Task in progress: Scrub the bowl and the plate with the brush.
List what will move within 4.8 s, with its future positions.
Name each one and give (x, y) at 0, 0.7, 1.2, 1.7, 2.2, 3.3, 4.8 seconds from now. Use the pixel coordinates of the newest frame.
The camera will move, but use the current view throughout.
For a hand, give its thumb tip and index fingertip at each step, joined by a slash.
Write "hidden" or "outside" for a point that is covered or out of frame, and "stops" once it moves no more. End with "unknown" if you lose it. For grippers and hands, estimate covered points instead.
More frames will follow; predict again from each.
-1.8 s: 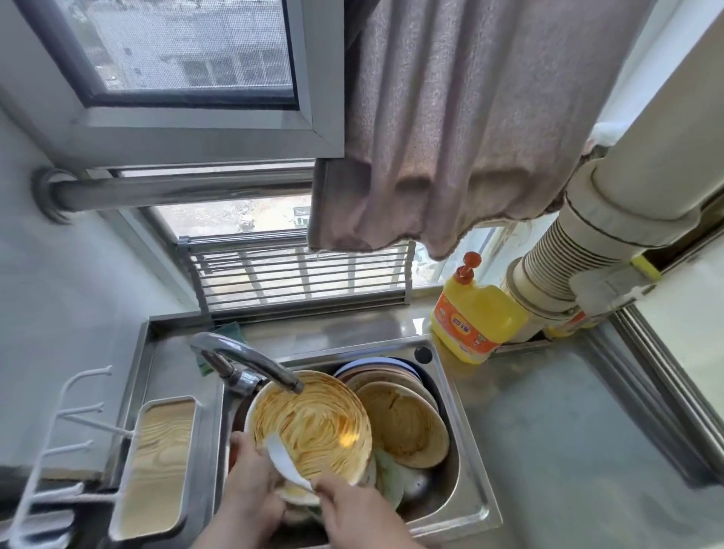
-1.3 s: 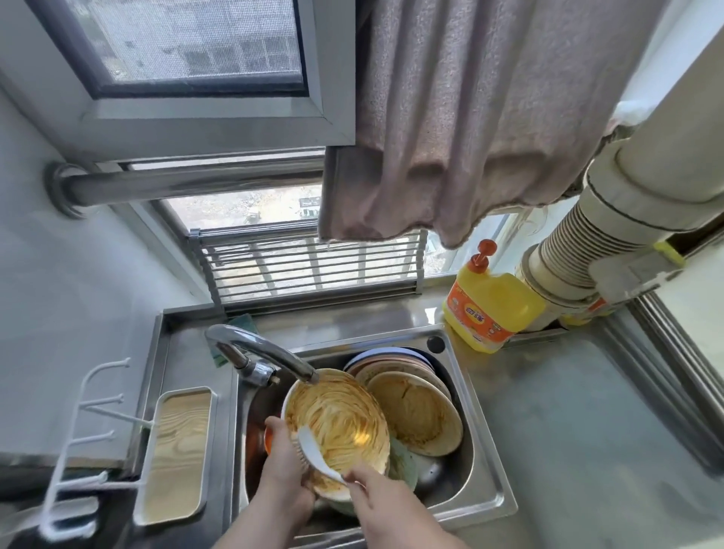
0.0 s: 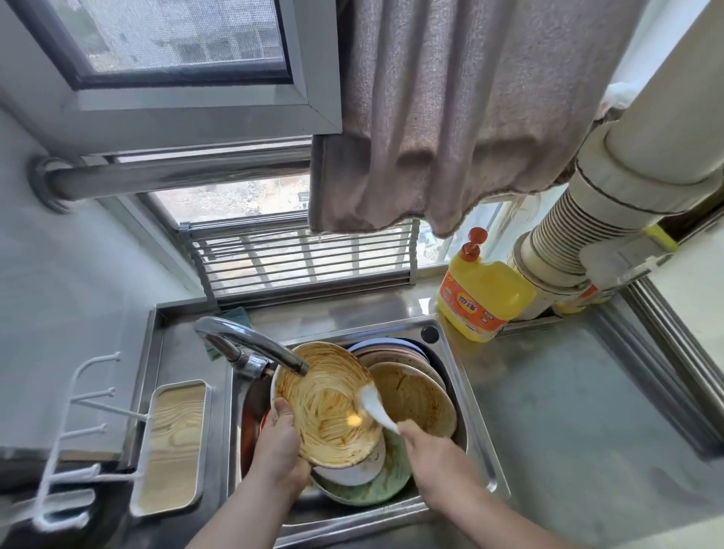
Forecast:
white dish brush: (384, 418) (335, 396) (367, 379) (394, 380) (449, 472) (427, 454) (340, 473)
white plate smeared with brown sauce: (327, 404) (344, 414) (353, 418) (358, 417) (405, 416) (401, 421) (401, 421)
shallow green bowl: (378, 481) (378, 481) (378, 481) (378, 481) (378, 481) (378, 481) (319, 426)
white plate with small dark dots: (356, 469) (356, 469) (356, 469) (356, 469) (356, 469) (336, 407) hidden
left hand: (283, 401)/(299, 395) (296, 388)/(319, 390) (302, 392)/(322, 392) (327, 402)/(332, 391) (374, 421)/(387, 412) (311, 490)/(306, 450) (271, 423)/(276, 408)
right hand: (410, 437)/(399, 434) (362, 420)/(353, 414) (389, 401)/(380, 400) (419, 400)/(407, 397) (482, 499)/(472, 501) (455, 476)/(443, 471) (367, 482)/(364, 482)

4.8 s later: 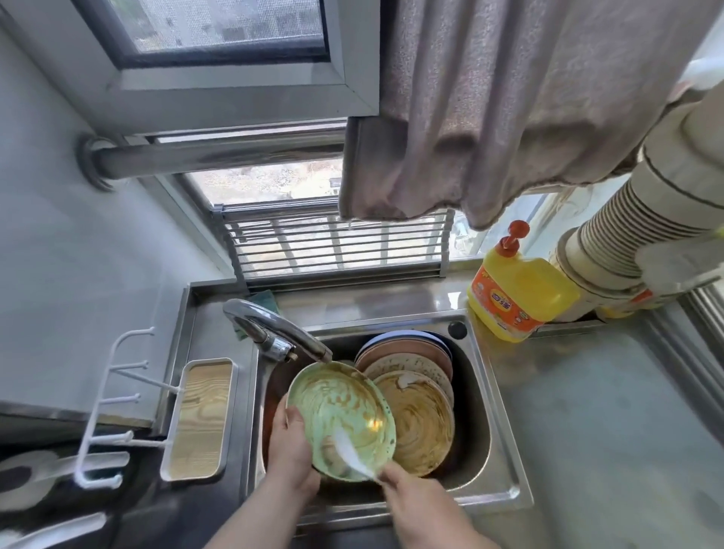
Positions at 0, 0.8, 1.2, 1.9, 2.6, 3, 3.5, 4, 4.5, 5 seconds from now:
white dish brush: (359, 464) (387, 460) (404, 436) (339, 455) (406, 417) (393, 390) (346, 398) (382, 388) (391, 405) (420, 413)
shallow green bowl: (340, 420) (338, 423) (352, 430) (369, 439) (356, 427) (355, 423) (355, 423) (359, 434) (359, 443) (367, 435)
left hand: (293, 407)/(299, 393) (280, 405)/(287, 394) (296, 407)/(303, 392) (297, 409)/(321, 406) (306, 391)/(310, 374) (301, 391)/(306, 373) (302, 397)/(307, 380) (293, 402)/(304, 386) (296, 403)/(311, 389) (301, 397)/(316, 388)
right hand: (385, 475)/(382, 475) (417, 472)/(411, 471) (432, 451)/(429, 455) (368, 472)/(362, 469) (429, 429)/(425, 434) (421, 407)/(409, 408) (369, 411)/(360, 410) (401, 398)/(399, 401) (412, 417)/(408, 416) (445, 426)/(435, 414)

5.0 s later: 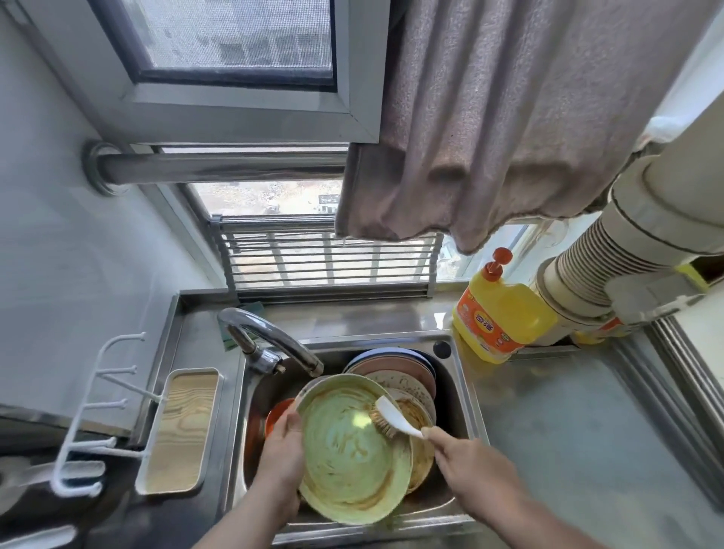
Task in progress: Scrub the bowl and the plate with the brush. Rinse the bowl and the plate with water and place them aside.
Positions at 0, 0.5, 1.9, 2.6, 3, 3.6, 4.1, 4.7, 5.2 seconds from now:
white dish brush: (405, 427) (416, 459) (417, 431) (424, 425) (434, 432) (439, 428) (437, 427) (440, 427) (446, 429)
shallow green bowl: (352, 448) (338, 417) (387, 442) stops
left hand: (287, 408)/(303, 400) (305, 382)/(312, 377) (282, 366)/(293, 375) (282, 377)/(286, 381) (312, 367)/(321, 370) (342, 360)/(347, 388) (354, 380)/(353, 400) (364, 393)/(369, 400) (351, 388)/(370, 396)
right hand: (429, 440)/(419, 429) (438, 476)/(431, 469) (429, 471)/(419, 477) (432, 463)/(421, 468) (444, 472)/(431, 476) (443, 466)/(432, 469) (442, 462)/(430, 464) (447, 464)/(435, 465) (451, 462)/(439, 465)

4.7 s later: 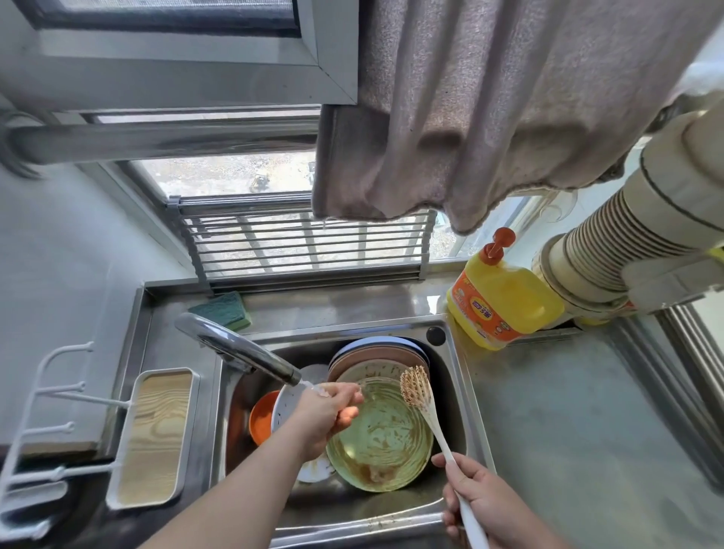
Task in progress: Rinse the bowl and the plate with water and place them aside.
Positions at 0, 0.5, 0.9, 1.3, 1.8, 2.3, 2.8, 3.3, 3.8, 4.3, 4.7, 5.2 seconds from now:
white dish brush: (434, 426) (440, 428) (441, 428) (434, 425) (432, 428) (435, 431) (451, 436) (385, 436) (349, 428) (356, 429) (359, 421) (358, 422)
shallow green bowl: (379, 434) (379, 434) (379, 434) (379, 434) (379, 434) (385, 434) (391, 439) (314, 435) (278, 442) (271, 445) stops
left hand: (353, 389)/(359, 396) (339, 382)/(360, 390) (330, 374)/(376, 403) (347, 388)/(349, 391) (328, 411)/(337, 399) (342, 432)/(342, 414) (347, 431)/(351, 415) (272, 433)/(287, 400) (235, 438)/(244, 424) (232, 441)/(243, 421) (235, 449)/(243, 436) (231, 461)/(236, 440)
right hand: (442, 466)/(429, 467) (446, 464)/(433, 466) (448, 463)/(435, 466) (440, 459)/(429, 461) (441, 462)/(429, 464) (443, 465)/(431, 468) (457, 475)/(444, 481) (412, 459)/(401, 450) (377, 446)/(363, 433) (375, 452)/(371, 438) (379, 447)/(372, 435) (381, 448)/(368, 441)

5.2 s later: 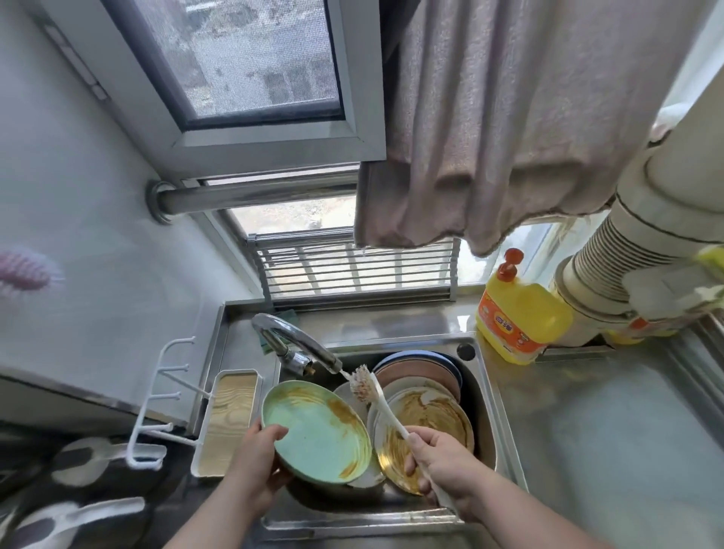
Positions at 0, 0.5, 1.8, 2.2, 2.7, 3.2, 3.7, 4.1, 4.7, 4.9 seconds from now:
white dish brush: (389, 414) (380, 418) (351, 424) (372, 459) (348, 454) (348, 430) (403, 418) (388, 405) (392, 413) (384, 414)
shallow green bowl: (317, 431) (324, 424) (371, 415) (364, 423) (347, 415) (368, 410) (307, 421) (309, 424) (318, 422) (321, 417)
left hand: (286, 436)/(290, 421) (292, 433)/(295, 419) (322, 422)/(339, 420) (323, 418)/(332, 417) (311, 414)/(320, 407) (321, 415)/(329, 406) (264, 430)/(267, 412) (267, 435)/(277, 427) (280, 432)/(291, 428) (285, 428)/(296, 422)
right hand: (409, 437)/(398, 432) (401, 433)/(390, 431) (376, 438)/(357, 419) (400, 464)/(377, 443) (373, 466)/(359, 447) (373, 446)/(359, 432) (426, 430)/(416, 431) (400, 415)/(390, 420) (398, 423)/(391, 434) (389, 423)/(382, 431)

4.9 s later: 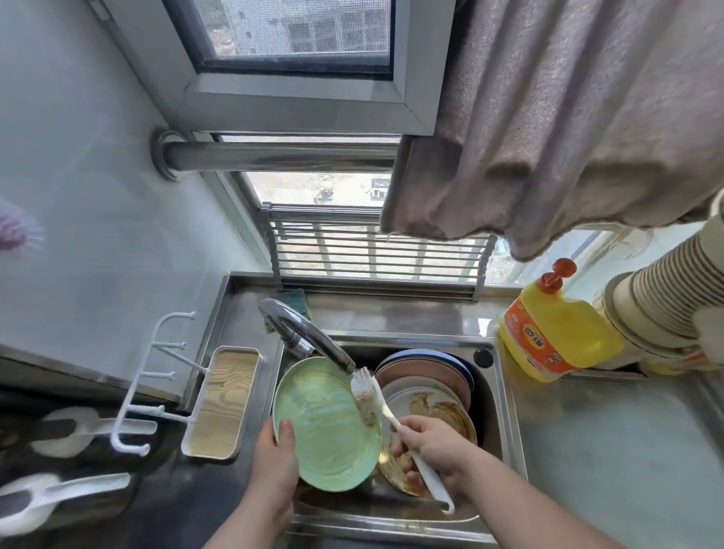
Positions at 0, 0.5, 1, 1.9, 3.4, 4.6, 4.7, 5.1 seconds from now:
white dish brush: (391, 419) (392, 419) (385, 419) (376, 424) (411, 430) (406, 429) stops
right hand: (397, 430)/(388, 437) (400, 438)/(391, 446) (392, 435)/(382, 443) (382, 438)/(370, 446) (424, 447)/(412, 443) (423, 450)/(410, 445) (421, 447)/(408, 441) (426, 446)/(418, 437)

